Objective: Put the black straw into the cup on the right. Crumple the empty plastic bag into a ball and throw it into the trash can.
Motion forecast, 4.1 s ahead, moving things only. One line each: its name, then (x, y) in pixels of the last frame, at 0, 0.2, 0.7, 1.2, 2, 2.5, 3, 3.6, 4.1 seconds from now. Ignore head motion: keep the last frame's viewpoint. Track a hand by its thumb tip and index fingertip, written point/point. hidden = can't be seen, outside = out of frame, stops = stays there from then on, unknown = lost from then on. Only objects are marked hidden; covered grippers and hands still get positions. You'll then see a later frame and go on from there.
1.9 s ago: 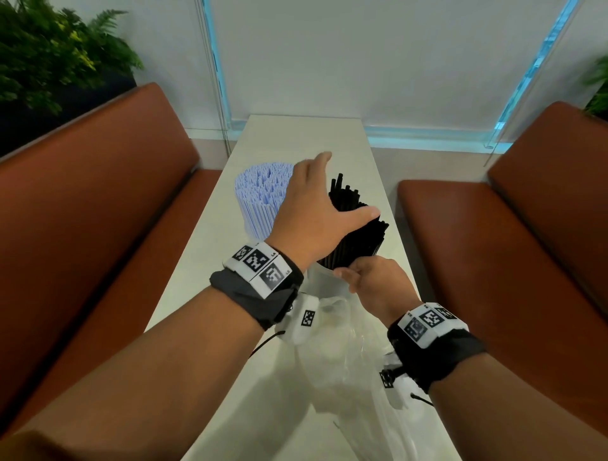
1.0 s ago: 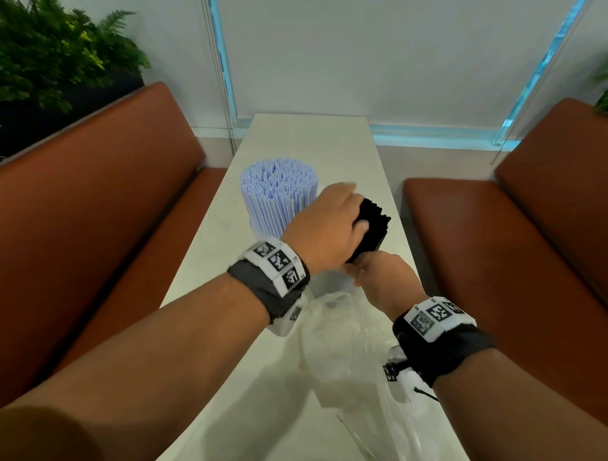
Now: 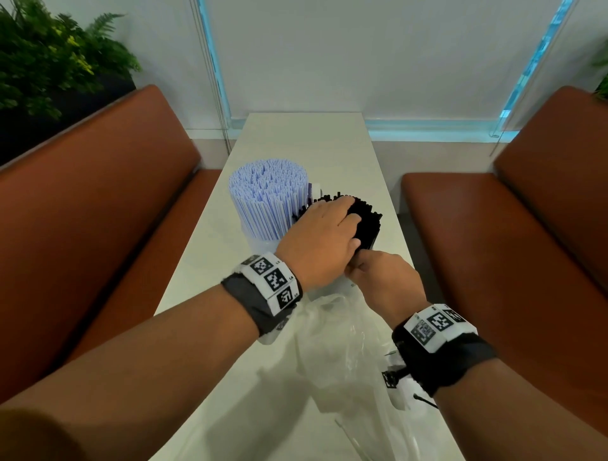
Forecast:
clear plastic bag: (350, 366) (350, 366) (350, 366) (350, 366) (350, 366) (370, 368) (367, 366) (380, 413) (348, 339)
bundle of black straws: (353, 222) (351, 222) (357, 231) (347, 226) (341, 218) (336, 226) stops
left hand: (354, 237)/(355, 219) (351, 233)/(356, 217) (359, 221)/(349, 224) (343, 235)/(333, 235) (359, 240)/(360, 214) (350, 299)/(324, 295) (326, 309)/(326, 305) (349, 382)/(338, 358) (318, 341)/(319, 330)
right hand: (342, 262)/(353, 279) (341, 263)/(354, 278) (345, 265)/(350, 272) (341, 267)/(350, 274) (345, 262)/(357, 278) (377, 300)/(409, 330) (380, 279)/(389, 284) (393, 393)/(427, 397) (367, 328)/(373, 315)

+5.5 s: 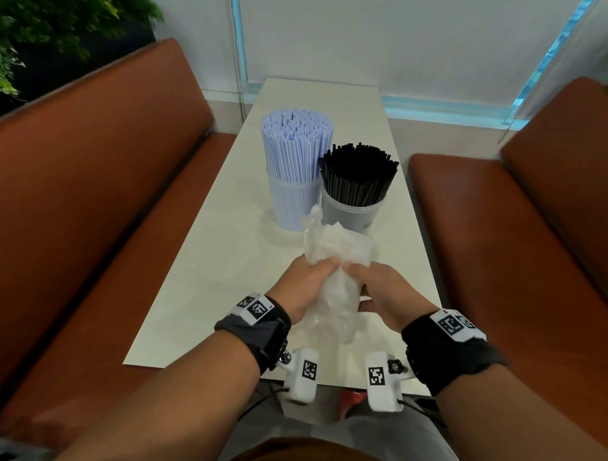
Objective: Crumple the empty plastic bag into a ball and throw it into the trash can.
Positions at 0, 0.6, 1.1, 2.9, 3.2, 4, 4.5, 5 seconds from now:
clear plastic bag: (336, 274) (330, 273) (338, 278) (385, 252) (484, 261) (533, 342) (506, 350) (514, 352)
left hand: (337, 257)/(343, 257) (338, 264)/(342, 266) (340, 254)/(334, 247) (361, 250)/(359, 249) (437, 261)/(428, 261) unknown
right hand: (344, 266)/(334, 268) (341, 269)/(336, 245) (349, 271)/(345, 267) (374, 259)/(370, 254) (447, 274)/(437, 268) (472, 362)/(472, 359) (457, 378)/(453, 378) (468, 385)/(466, 385)

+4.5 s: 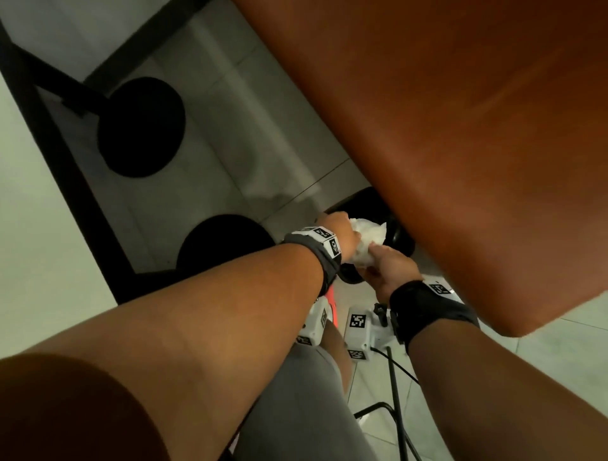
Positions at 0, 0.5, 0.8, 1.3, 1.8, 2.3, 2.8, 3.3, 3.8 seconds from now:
clear plastic bag: (367, 239) (373, 249) (373, 249) hidden hidden hidden hidden hidden hidden
left hand: (356, 232)/(346, 233) (370, 238)/(363, 240) (406, 197)/(407, 203) unknown
right hand: (369, 246)/(365, 248) (388, 243)/(390, 236) (399, 224)/(385, 211) outside outside outside outside outside outside

